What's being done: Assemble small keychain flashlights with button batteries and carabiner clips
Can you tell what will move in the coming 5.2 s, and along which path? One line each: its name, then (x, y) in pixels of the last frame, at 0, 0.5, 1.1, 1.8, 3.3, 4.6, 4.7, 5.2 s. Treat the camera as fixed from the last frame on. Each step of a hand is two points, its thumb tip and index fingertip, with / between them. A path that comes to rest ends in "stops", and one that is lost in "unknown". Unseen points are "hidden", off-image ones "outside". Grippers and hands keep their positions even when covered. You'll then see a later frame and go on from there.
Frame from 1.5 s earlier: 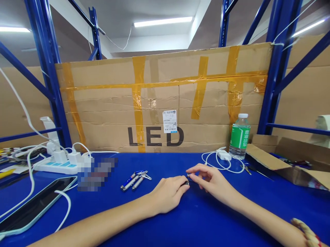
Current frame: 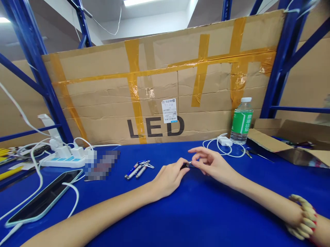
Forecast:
black keychain flashlight with carabiner clip: (187, 165) (188, 167) (190, 170) (188, 166) (189, 170) (190, 168) (189, 168) (187, 165)
left hand: (188, 168)/(189, 167) (188, 169)/(189, 170) (191, 173)/(194, 170) (187, 168)/(191, 169) (187, 172)/(186, 175) (189, 171)/(197, 166) (189, 171)/(196, 166) (184, 169)/(188, 166)
right hand: (191, 162)/(187, 153) (191, 164)/(187, 156) (190, 171)/(194, 169) (191, 166)/(191, 165) (190, 172)/(197, 174) (190, 169)/(199, 174) (189, 168)/(199, 174) (189, 164)/(190, 166)

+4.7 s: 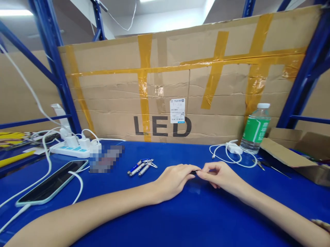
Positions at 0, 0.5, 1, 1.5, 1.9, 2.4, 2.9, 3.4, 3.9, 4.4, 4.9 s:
left hand: (193, 176)/(201, 172) (188, 172)/(193, 170) (188, 173)/(194, 171) (190, 175)/(194, 176) (190, 175)/(192, 176) (190, 176)/(192, 176) (190, 181)/(194, 179) (190, 178)/(192, 178) (191, 178)/(200, 172) (191, 176)/(199, 173) (189, 172)/(197, 169)
right hand: (195, 173)/(204, 180) (194, 169)/(195, 170) (196, 171)/(194, 171) (197, 173)/(198, 175) (196, 172)/(198, 176) (197, 171)/(196, 173) (196, 176)/(199, 181) (193, 176)/(200, 182) (192, 176)/(202, 183) (192, 174)/(203, 183) (194, 172)/(197, 172)

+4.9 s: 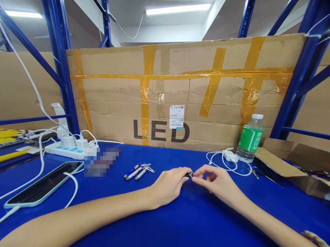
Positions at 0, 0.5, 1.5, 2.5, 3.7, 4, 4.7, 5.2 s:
black keychain flashlight with carabiner clip: (189, 175) (189, 180) (190, 182) (191, 180) (190, 182) (190, 181) (188, 177) (190, 179)
left hand: (187, 177)/(194, 175) (188, 183)/(190, 182) (188, 183)/(189, 185) (188, 181)/(196, 178) (189, 186)/(190, 184) (189, 185)/(195, 180) (187, 180)/(192, 178) (187, 182)/(189, 184)
right hand: (191, 177)/(194, 178) (192, 179)/(193, 181) (193, 181)/(201, 188) (191, 176)/(200, 188) (191, 182)/(194, 185) (190, 180)/(196, 188) (189, 176)/(194, 180) (196, 178)/(192, 178)

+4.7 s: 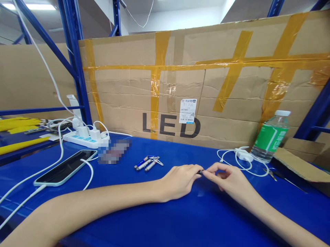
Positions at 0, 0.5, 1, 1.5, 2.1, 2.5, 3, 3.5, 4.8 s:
black keychain flashlight with carabiner clip: (200, 172) (202, 175) (202, 178) (202, 174) (205, 179) (206, 178) (201, 173) (200, 173) (202, 179)
left hand: (198, 176)/(203, 174) (199, 177)/(200, 180) (200, 179)/(201, 182) (202, 177)/(205, 179) (204, 180)/(199, 182) (204, 179)/(206, 182) (200, 176)/(200, 177) (199, 177)/(201, 175) (201, 182)/(199, 182)
right hand: (201, 172)/(205, 176) (209, 174)/(204, 174) (206, 179)/(208, 180) (204, 174)/(207, 178) (203, 170)/(209, 186) (203, 170)/(208, 186) (203, 171)/(204, 175) (203, 174)/(202, 178) (203, 179)/(210, 187)

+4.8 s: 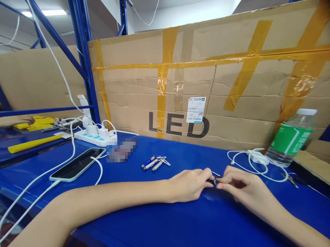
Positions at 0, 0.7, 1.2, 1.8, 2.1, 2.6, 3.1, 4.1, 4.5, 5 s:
black keychain flashlight with carabiner clip: (213, 182) (214, 181) (213, 177) (214, 178) (215, 179) (216, 180) (217, 184) (216, 176) (218, 176) (213, 174)
left hand: (211, 185)/(210, 184) (210, 183)/(211, 184) (211, 179)/(220, 175) (213, 180)/(217, 182) (214, 182)/(213, 184) (214, 183)/(213, 184) (217, 186)/(214, 188) (215, 180)/(222, 178) (214, 177)/(220, 179) (209, 178)/(215, 176)
right hand: (214, 182)/(221, 191) (215, 181)/(225, 192) (215, 178)/(221, 185) (219, 179)/(219, 182) (224, 181)/(222, 185) (224, 181)/(224, 186) (225, 182)/(223, 192) (217, 175)/(222, 191) (219, 175)/(219, 190) (213, 177)/(219, 187)

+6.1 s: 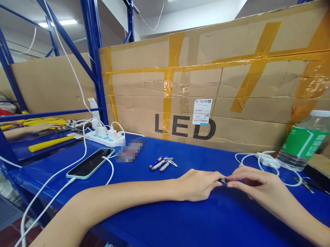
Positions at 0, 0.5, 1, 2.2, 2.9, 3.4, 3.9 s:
black keychain flashlight with carabiner clip: (223, 181) (223, 183) (226, 188) (224, 184) (220, 180) (205, 167) (211, 168)
left hand: (220, 185)/(221, 185) (222, 186)/(224, 185) (224, 194)/(225, 189) (225, 188)/(227, 186) (219, 185)/(222, 181) (205, 170)/(206, 172) (212, 172)/(210, 172)
right hand: (226, 183)/(225, 183) (225, 182)/(228, 186) (228, 189)/(231, 193) (230, 184)/(235, 194) unknown

